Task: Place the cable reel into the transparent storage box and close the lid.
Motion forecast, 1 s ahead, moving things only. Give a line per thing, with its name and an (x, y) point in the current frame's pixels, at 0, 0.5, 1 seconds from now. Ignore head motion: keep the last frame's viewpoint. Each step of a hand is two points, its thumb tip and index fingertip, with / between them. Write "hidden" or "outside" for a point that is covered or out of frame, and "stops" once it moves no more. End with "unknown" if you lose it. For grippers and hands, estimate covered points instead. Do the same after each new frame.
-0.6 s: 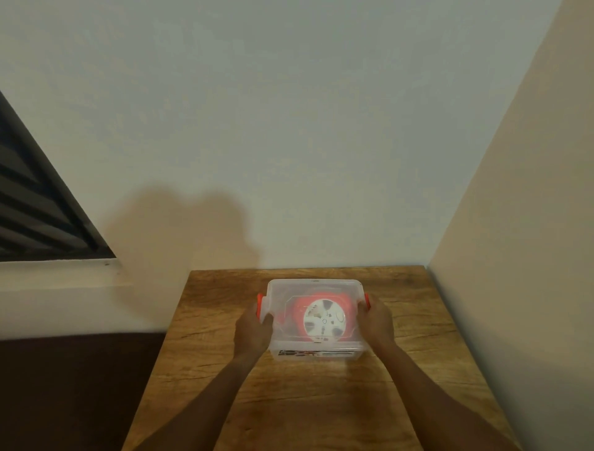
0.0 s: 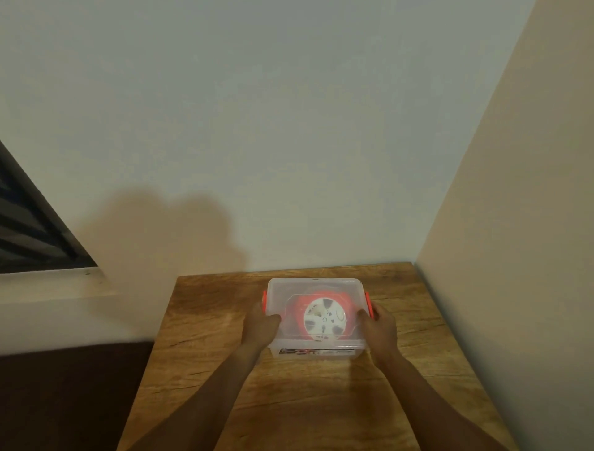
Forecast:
transparent lidded storage box with red latches containing a cable reel: (316, 315) (390, 257) (391, 266)
left hand: (279, 320)/(278, 304) (350, 259)/(350, 254) (356, 270)/(346, 263)
right hand: (360, 311)/(359, 304) (434, 249)/(429, 247) (432, 260)/(424, 257)

